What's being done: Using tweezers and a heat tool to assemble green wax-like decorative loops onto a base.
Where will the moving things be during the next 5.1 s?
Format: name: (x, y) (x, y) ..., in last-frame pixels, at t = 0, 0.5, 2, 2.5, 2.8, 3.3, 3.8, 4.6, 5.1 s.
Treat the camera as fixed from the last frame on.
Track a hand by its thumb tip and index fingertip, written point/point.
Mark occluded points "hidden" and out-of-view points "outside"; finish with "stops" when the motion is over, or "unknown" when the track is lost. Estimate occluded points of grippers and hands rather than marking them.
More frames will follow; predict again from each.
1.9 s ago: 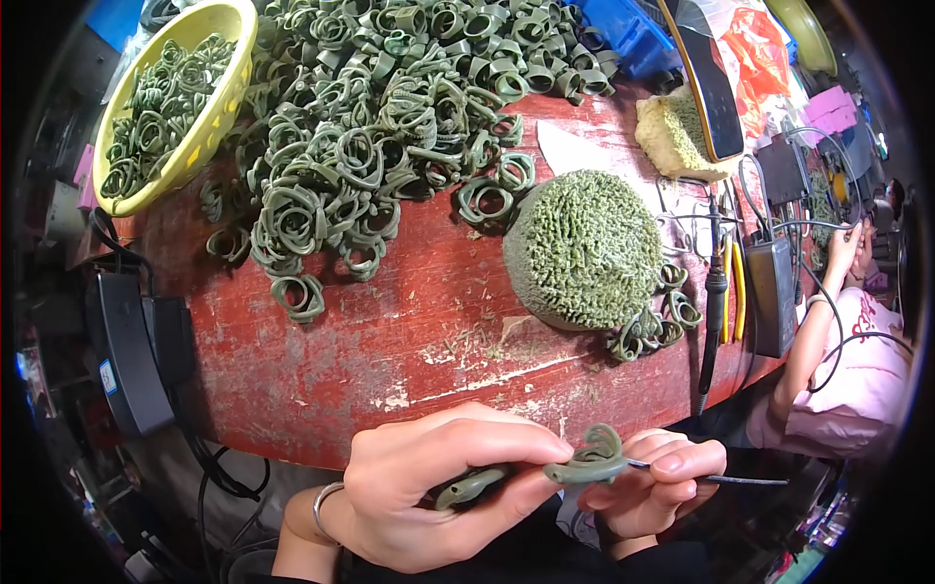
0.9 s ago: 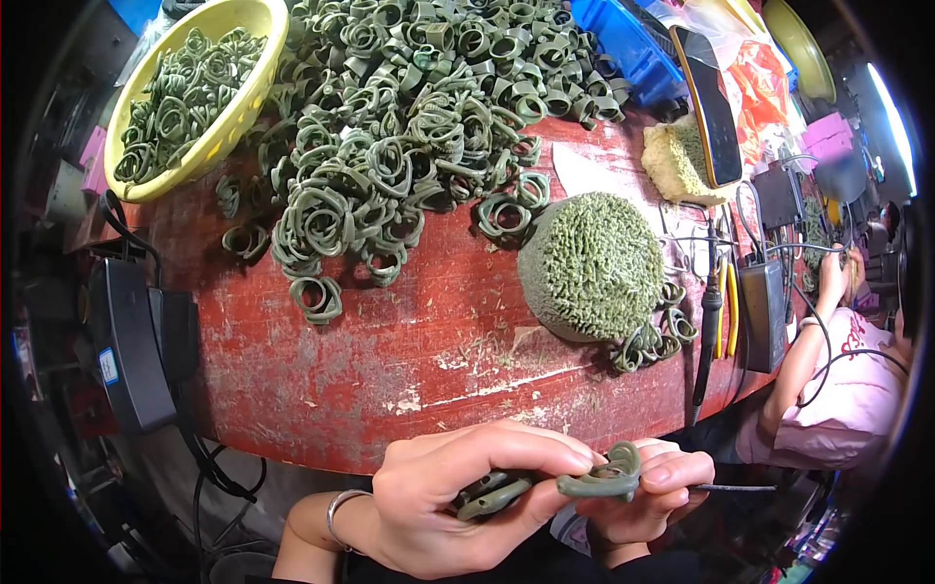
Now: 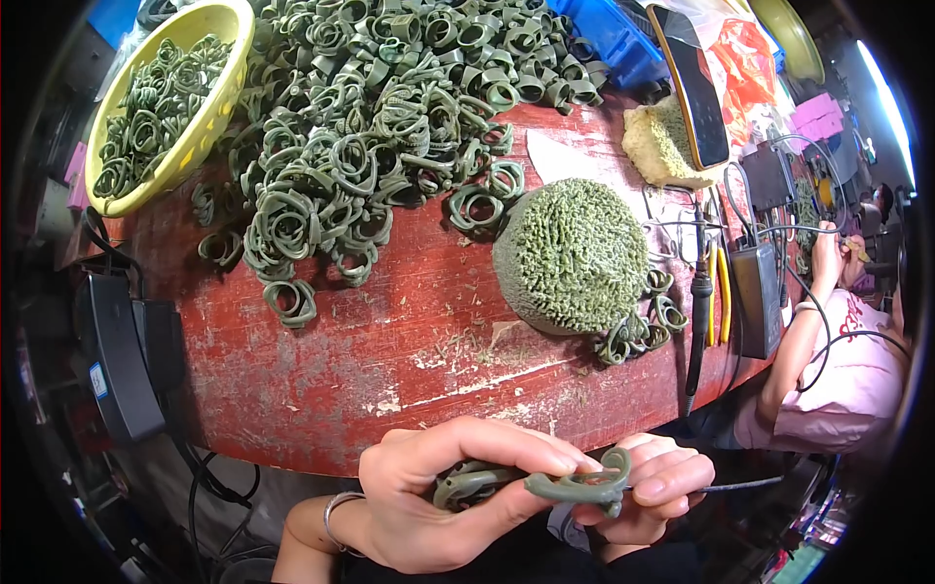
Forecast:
green wax ring: (589, 483) (585, 488) (587, 477) (589, 478) (591, 478) (614, 484) (583, 504) (567, 499) (552, 475)
flat metal scraping blade: (687, 489) (683, 492) (679, 470) (674, 460) (684, 449) (694, 429) (653, 540) (636, 528) (627, 541)
handful of green wax rings: (472, 486) (473, 483) (476, 473) (479, 471) (482, 470) (494, 481) (454, 549) (438, 548) (427, 525)
right hand: (654, 519)/(647, 485) (650, 528)/(645, 488) (681, 496)/(641, 469) (674, 494)/(636, 462) (682, 486)/(636, 464) (684, 443)/(633, 426) (690, 567)/(671, 529) outside/(638, 528) outside/(608, 528)

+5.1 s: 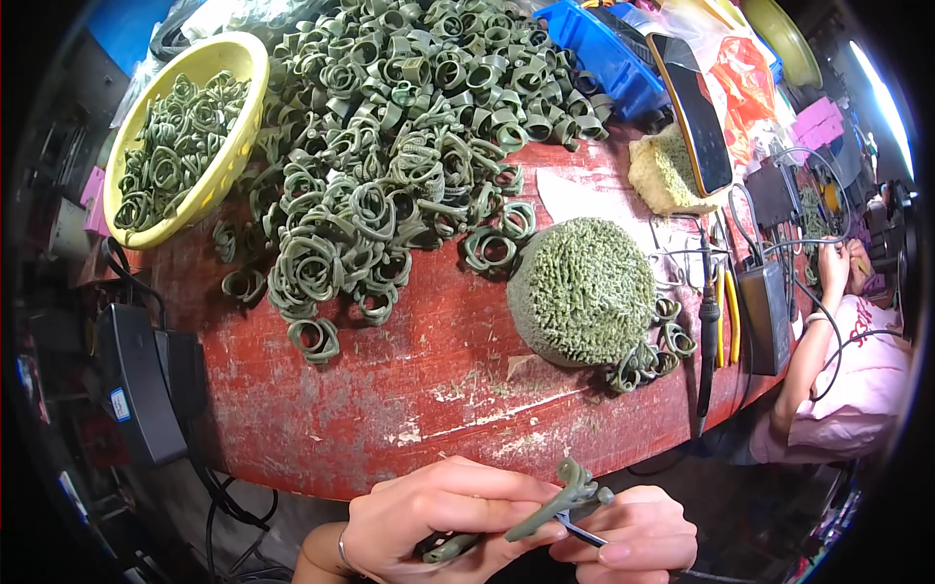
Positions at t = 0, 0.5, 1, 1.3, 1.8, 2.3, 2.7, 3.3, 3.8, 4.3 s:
green wax ring: (565, 498) (557, 495) (576, 488) (569, 492) (579, 523) (547, 543) (545, 540) (562, 553) (543, 544) (552, 541)
flat metal scraping blade: (636, 556) (651, 553) (695, 498) (700, 500) (717, 482) (706, 512) (698, 535) (693, 519) (689, 507) (686, 470)
handful of green wax rings: (449, 546) (445, 542) (459, 538) (455, 540) (466, 550) (456, 551) (456, 547) (472, 559) (463, 558) (476, 558)
left hand: (542, 522)/(521, 508) (529, 509)/(499, 496) (545, 506)/(538, 487) (543, 508)/(542, 488) (532, 511)/(547, 492) (535, 522)/(541, 493) (535, 536)/(538, 497) (548, 546)/(548, 511) (545, 523)/(568, 505) (554, 512)/(572, 491)
right hand: outside/(618, 544) outside/(632, 547) (686, 524)/(671, 489) (682, 523)/(665, 494) (725, 499)/(685, 495) (665, 521)/(658, 526) (649, 563)/(642, 541) outside/(603, 568) (700, 532)/(671, 511) (710, 490)/(650, 488)

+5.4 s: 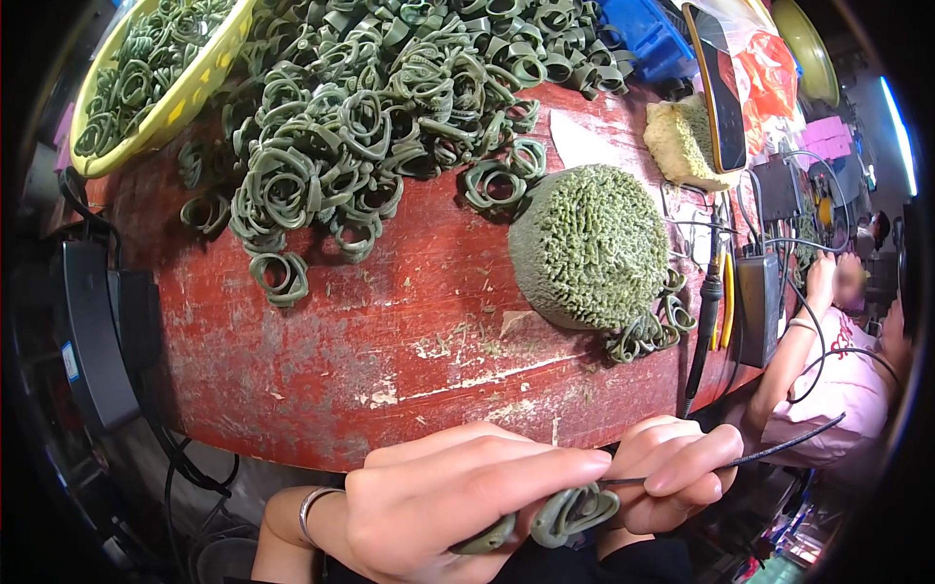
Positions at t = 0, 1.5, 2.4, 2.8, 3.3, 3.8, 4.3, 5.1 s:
green wax ring: (573, 514) (566, 505) (563, 503) (566, 499) (581, 495) (581, 497) (571, 492) (582, 472)
flat metal scraping blade: (716, 466) (701, 470) (685, 465) (687, 473) (689, 496) (687, 518) (674, 516) (707, 513)
handful of green wax rings: (484, 536) (466, 486) (482, 472) (489, 465) (490, 465) (486, 468) (478, 461) (498, 464)
left hand: (546, 497)/(614, 461) (566, 484)/(544, 453) (575, 490)/(551, 446) (575, 487)/(553, 445) (576, 482)/(554, 452) (571, 482)/(554, 457) (567, 477)/(549, 453) (568, 467)/(564, 431)
right hand: (718, 495)/(669, 479) (685, 490)/(648, 461) (690, 504)/(647, 474) (680, 503)/(646, 478) (681, 518)/(654, 489) (643, 547)/(649, 502) (629, 538)/(636, 497) (683, 535)/(679, 495)

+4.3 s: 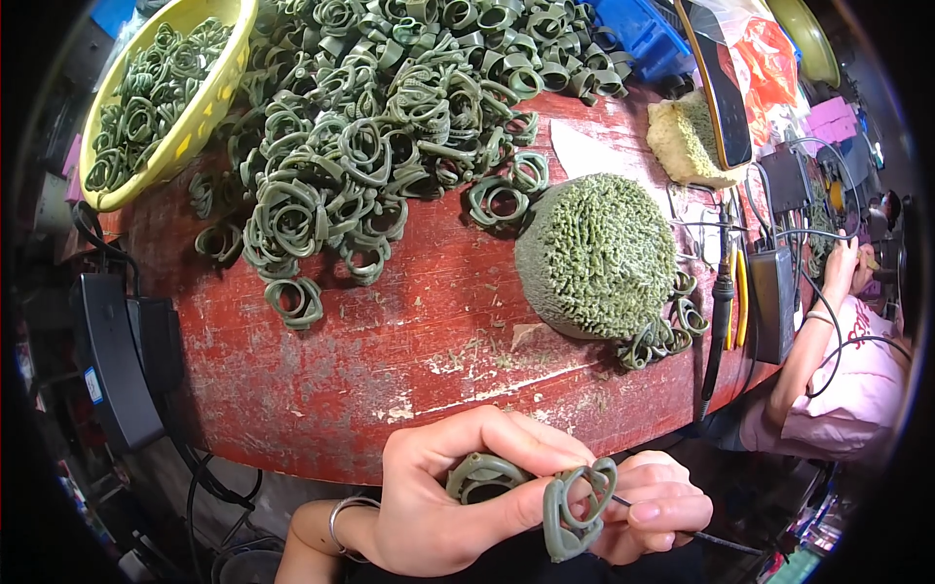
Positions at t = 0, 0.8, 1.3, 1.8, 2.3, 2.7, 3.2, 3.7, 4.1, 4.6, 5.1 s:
green wax ring: (577, 508) (592, 486) (603, 486) (621, 498) (623, 497) (617, 498) (624, 510) (624, 500) (634, 504) (634, 511) (631, 519)
flat metal scraping blade: (684, 529) (716, 525) (701, 530) (700, 535) (691, 529) (691, 528) (705, 529) (701, 542) (708, 547) (718, 533) (728, 501)
handful of green wax rings: (485, 479) (507, 480) (496, 489) (501, 506) (505, 489) (506, 478) (511, 485) (503, 486) (519, 486) stops
left hand: (573, 493)/(555, 470) (578, 482)/(573, 446) (583, 496)/(573, 463) (581, 509)/(582, 476) (584, 510)/(585, 474) (579, 511)/(591, 477) (581, 514)/(599, 482) (577, 514)/(589, 487) (577, 516)/(592, 494) (592, 513)/(609, 486) (592, 523)/(612, 490)
right hand: (637, 551)/(646, 509) (691, 548)/(689, 507) (700, 553)/(667, 512) (698, 555)/(674, 511) (680, 554)/(668, 508) (672, 564)/(662, 511) (673, 557)/(664, 513) (685, 554)/(670, 521) (672, 569)/(662, 523) (699, 561)/(678, 525) (716, 534)/(682, 502)

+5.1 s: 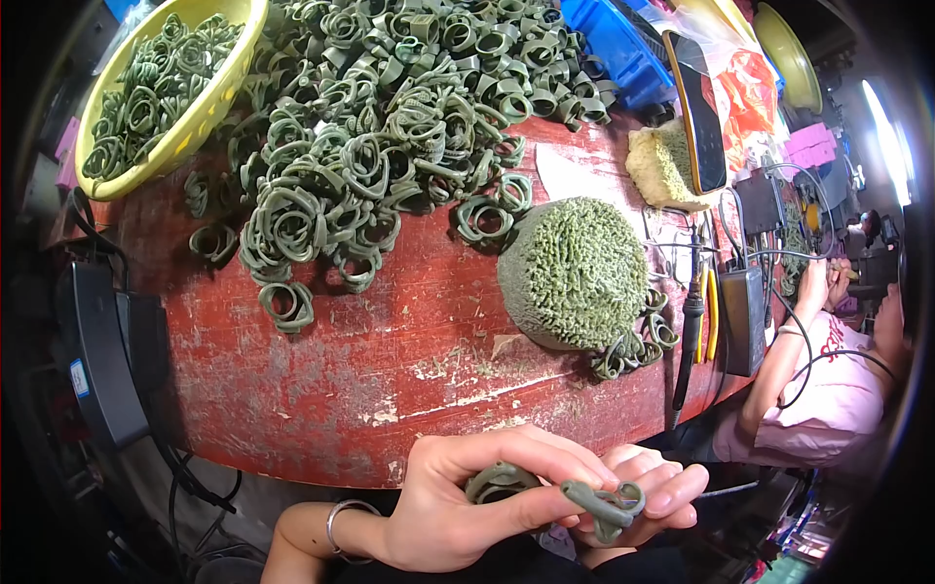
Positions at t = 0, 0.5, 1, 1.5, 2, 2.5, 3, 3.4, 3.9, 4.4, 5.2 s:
green wax ring: (606, 507) (609, 508) (612, 509) (609, 502) (606, 499) (605, 488) (601, 478) (598, 488) (600, 497) (615, 498) (605, 475)
flat metal scraping blade: (698, 495) (694, 520) (693, 469) (693, 463) (696, 471) (690, 493) (663, 523) (667, 525) (692, 501) (700, 501) (754, 474)
right hand: (689, 525)/(654, 498) (688, 542)/(660, 513) (703, 492)/(659, 486) (706, 472)/(662, 476) (709, 480)/(671, 478) (700, 496)/(648, 490) (681, 549)/(657, 516) (676, 544)/(645, 508) (683, 532)/(647, 496) (701, 523)/(655, 497) (752, 499)/(712, 461)

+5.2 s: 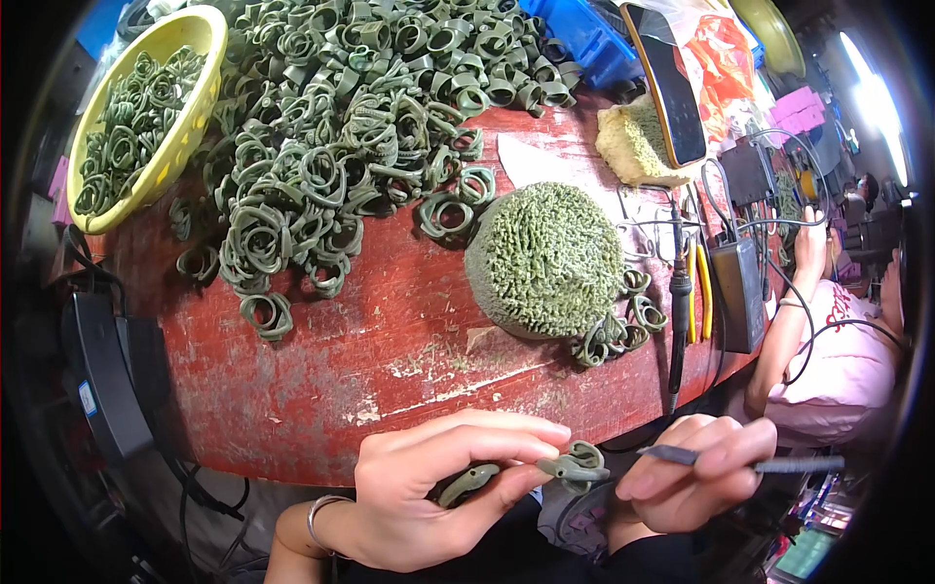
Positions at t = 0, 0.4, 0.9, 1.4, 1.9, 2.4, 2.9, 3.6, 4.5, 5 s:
green wax ring: (576, 467) (565, 466) (572, 482) (576, 489) (586, 525) (571, 516) (575, 523) (572, 520) (535, 520) (537, 509)
flat metal scraping blade: (742, 464) (666, 554) (636, 554) (650, 552) (644, 569) (614, 547) (714, 514) (715, 510) (633, 546) (581, 530)
handful of green wax rings: (466, 485) (461, 490) (465, 502) (463, 502) (457, 543) (448, 536) (461, 528) (467, 522) (470, 511) (468, 505)
left hand: (533, 468)/(548, 451) (518, 470)/(539, 453) (523, 485)/(549, 469) (530, 487)/(556, 468) (534, 515)/(554, 504) (520, 505)/(539, 492) (532, 505)/(553, 496) (549, 511)/(565, 481) (542, 500)/(538, 476) (535, 490)/(542, 471)
right hand: (740, 494)/(694, 451) outside/(642, 541) (574, 583)/(586, 534) outside/(633, 557) outside outside/(610, 556) (719, 563)/(679, 511) (693, 551)/(654, 506) outside/(617, 543) (569, 567)/(590, 534)

